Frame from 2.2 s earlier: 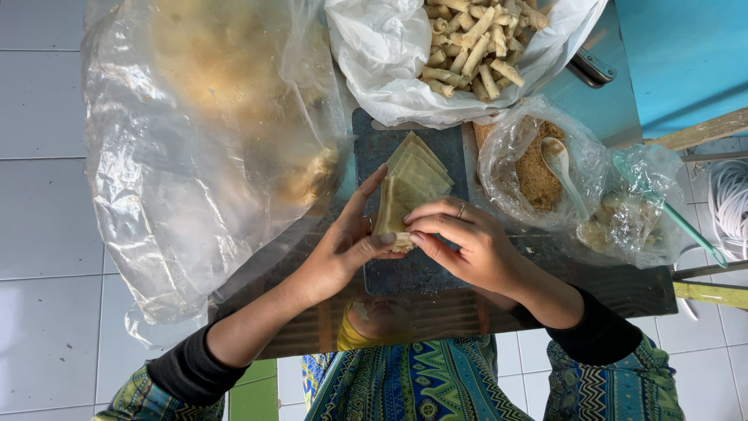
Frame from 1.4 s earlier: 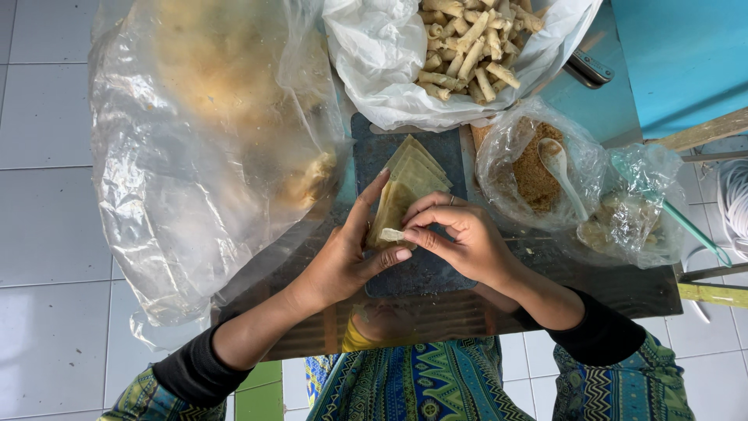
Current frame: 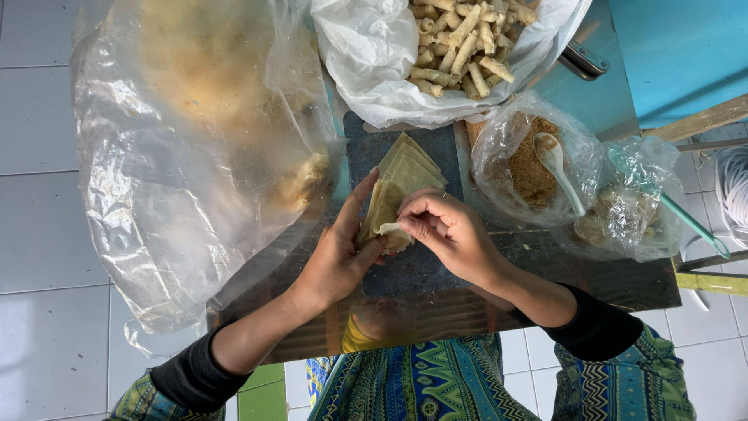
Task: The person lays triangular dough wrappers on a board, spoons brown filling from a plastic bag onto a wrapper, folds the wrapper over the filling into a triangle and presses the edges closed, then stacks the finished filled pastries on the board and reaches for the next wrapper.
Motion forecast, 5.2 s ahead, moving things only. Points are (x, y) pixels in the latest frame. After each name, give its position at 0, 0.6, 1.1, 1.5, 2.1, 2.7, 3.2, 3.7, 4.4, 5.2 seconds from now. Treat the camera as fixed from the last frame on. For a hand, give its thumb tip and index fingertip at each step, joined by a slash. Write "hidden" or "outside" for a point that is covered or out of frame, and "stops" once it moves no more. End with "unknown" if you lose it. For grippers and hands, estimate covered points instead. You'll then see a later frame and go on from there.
stack of dough wrappers: (385, 218) (391, 220) (388, 220) (388, 225) (384, 219) (387, 222) (385, 229) (369, 224) (392, 253) (390, 264)
torn dough wrapper: hidden hidden hidden hidden hidden hidden hidden (408, 219) (440, 207) (398, 225)
left hand: (381, 242)/(370, 172) (388, 243)/(378, 178) (380, 238)/(369, 172) (382, 241)/(379, 176) (385, 238)/(386, 201) (388, 240)/(389, 207) (387, 241)/(382, 220) (360, 211)/(357, 213) (387, 243)/(388, 199) (395, 240)/(384, 205)
right hand: (405, 228)/(401, 223) (406, 228)/(405, 223) (399, 248)/(402, 217) (411, 222)/(410, 213) (396, 243)/(409, 228) (401, 232)/(410, 220) (410, 232)/(418, 219) (426, 215)/(430, 198) (469, 199)/(474, 176) (410, 235)/(412, 211)

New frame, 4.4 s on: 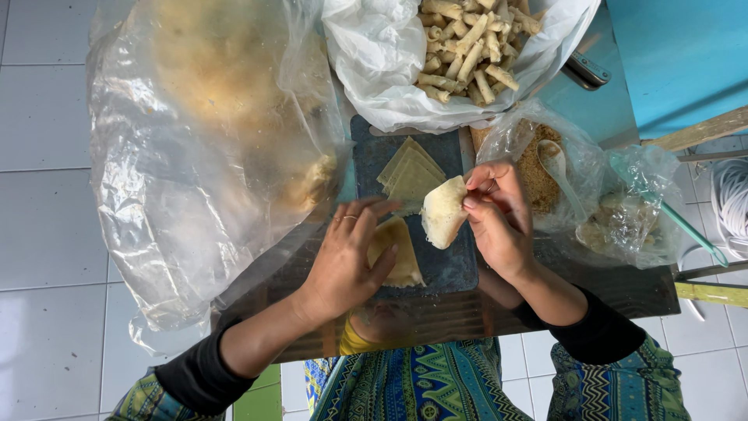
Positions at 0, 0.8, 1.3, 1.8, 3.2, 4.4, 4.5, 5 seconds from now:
torn dough wrapper: (443, 212) (401, 228) (405, 246) (400, 233) (405, 230) (400, 235) stops
left hand: (390, 246)/(392, 202) (398, 243)/(387, 208) (385, 245)/(387, 197) (400, 245)/(401, 230) (386, 233)/(388, 226) (379, 227)/(373, 229) (378, 227)/(372, 226) (379, 226)/(380, 222)
right hand: (472, 204)/(477, 182) (413, 238)/(416, 214) (432, 245)/(441, 244) (432, 236)/(433, 207) (423, 239)/(433, 212) (427, 232)/(427, 225) (430, 230)/(429, 225) (421, 232)/(430, 223)

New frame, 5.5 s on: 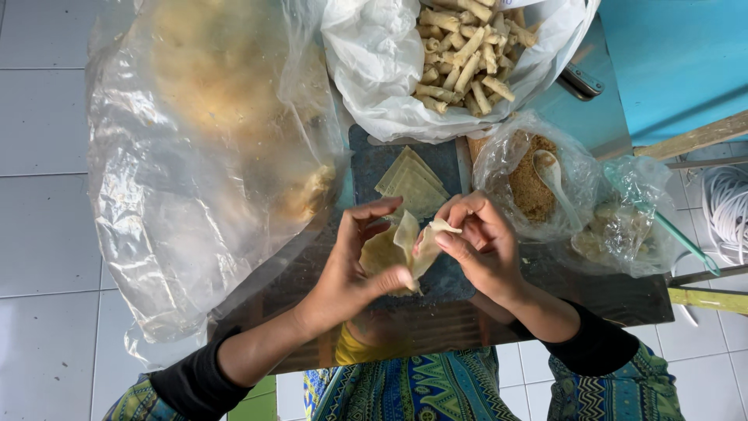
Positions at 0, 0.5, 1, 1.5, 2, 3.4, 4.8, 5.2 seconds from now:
stack of dough wrappers: (383, 257) (383, 257) (383, 257) (383, 257) (383, 257) (383, 257) (383, 257) (401, 261)
torn dough wrapper: (418, 242) (405, 252) (387, 246) (384, 245) (389, 245) (391, 231) (489, 280) (515, 260)
left hand: (405, 277)/(386, 214) (394, 262)/(395, 247) (371, 246)/(390, 231) (396, 253)/(392, 243) (397, 249)/(390, 238) (390, 243)/(384, 231) (375, 257)/(370, 213) (389, 251)/(370, 234)
right hand: (442, 238)/(451, 226) (444, 223)/(444, 203) (412, 252)/(409, 236) (416, 242)/(410, 233) (408, 252)/(408, 233) (403, 253)/(394, 225) (454, 258)/(457, 246) (408, 270)/(405, 260)

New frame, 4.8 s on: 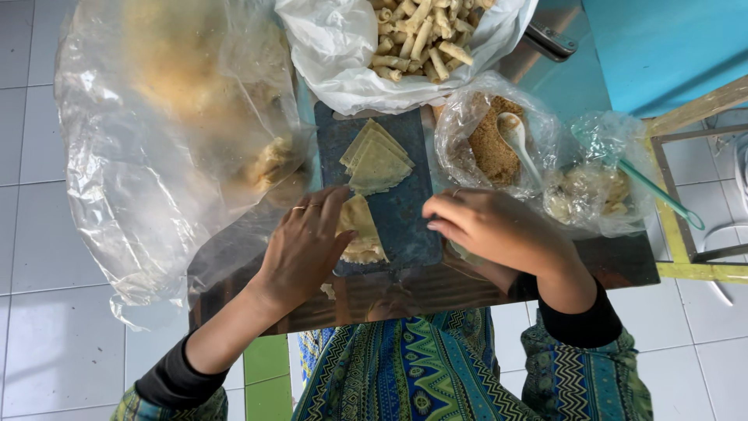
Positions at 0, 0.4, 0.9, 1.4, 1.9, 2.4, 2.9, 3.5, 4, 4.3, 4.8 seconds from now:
stack of dough wrappers: (359, 232) (354, 221) (360, 189) (355, 202) (357, 204) (352, 193) (347, 192) (346, 199) (351, 207) (352, 210) (344, 212)
torn dough wrapper: (459, 247) (481, 222) stops
triangular dough wrapper: hidden hidden hidden hidden hidden (385, 189) (388, 184) (376, 180) (404, 168) (414, 160) (388, 165)
left hand: (355, 233)/(346, 189) (369, 226)/(351, 212) (367, 202)/(369, 190) (374, 223)/(363, 212) (373, 227)/(361, 214) (352, 204)/(353, 192) (351, 204)/(346, 186) (369, 205)/(344, 163) (362, 206)/(347, 166) (364, 207)/(351, 170) (359, 217)/(346, 187)
right hand: (434, 230)/(436, 219) (384, 243)/(380, 232) (377, 201)/(383, 183) (386, 210)/(385, 196) (388, 212)/(389, 199) (411, 185)/(405, 183) (417, 177)/(410, 176) (384, 201)/(395, 172) (428, 171)/(429, 136) (439, 154)/(446, 123) (415, 197)/(389, 172)

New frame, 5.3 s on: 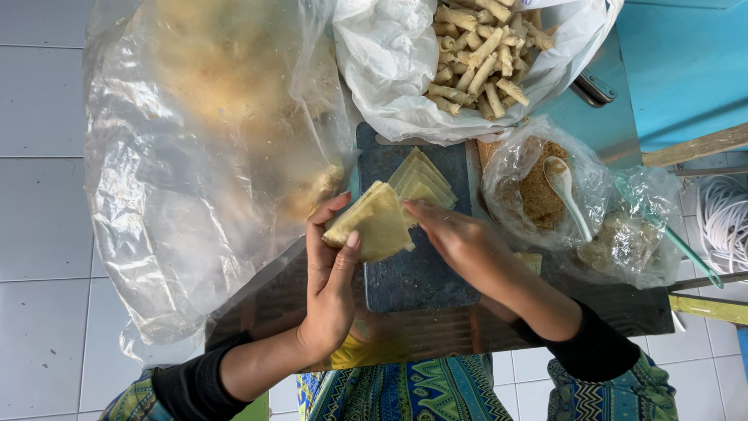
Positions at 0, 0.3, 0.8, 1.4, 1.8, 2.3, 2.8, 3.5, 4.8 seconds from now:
stack of dough wrappers: (374, 223) (401, 234) (403, 234) (388, 227) (384, 232) (379, 245) (367, 231) (401, 237) (374, 218)
triangular dough wrapper: hidden hidden hidden (444, 215) (464, 199) (423, 205) (424, 204) (426, 213) (426, 213)
left hand: (353, 237)/(344, 199) (358, 242)/(379, 199) (384, 274)/(387, 204) (366, 236)/(364, 192) (362, 230)/(367, 193) (354, 239)/(369, 204) (340, 232)/(346, 197) (378, 237)/(393, 198) (349, 223)/(355, 182)
right hand: (431, 232)/(413, 203) (424, 241)/(426, 232) (406, 257)/(413, 242) (475, 201)/(461, 194) (500, 182)/(486, 176) (443, 202)/(429, 185) (430, 246)/(408, 218) (404, 253)/(408, 239) (506, 171)/(483, 168)

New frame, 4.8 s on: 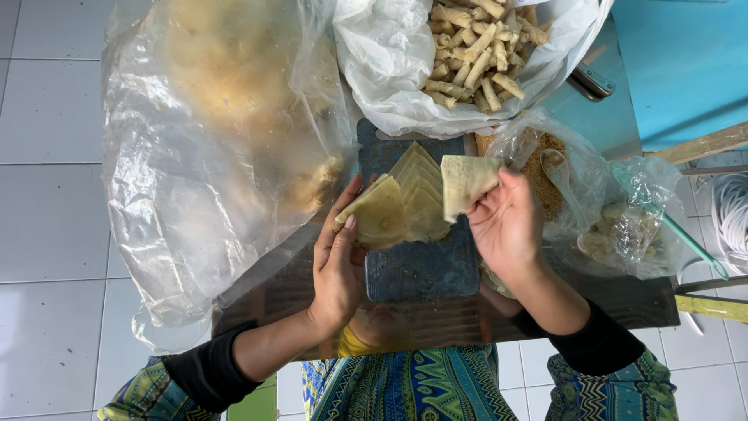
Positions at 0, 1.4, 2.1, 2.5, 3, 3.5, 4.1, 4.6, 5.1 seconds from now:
stack of dough wrappers: (376, 213) (388, 230) (405, 242) stops
triangular dough wrapper: (466, 182) (421, 202) stops
left hand: (351, 218)/(358, 178) (376, 233)/(378, 207) (408, 249)/(409, 239) (412, 254)/(409, 244) (406, 251)/(409, 241) (402, 247)/(403, 237) (404, 246)/(405, 234) (401, 244)/(399, 236) (399, 242)/(394, 236)
right hand: (507, 166)/(484, 164) (433, 230)/(433, 222) (429, 245)/(429, 240) (423, 251)/(423, 243) (420, 249)/(419, 242) (423, 244)/(425, 239) (419, 246)/(420, 239) (420, 246)/(423, 239) (424, 247)/(434, 243)

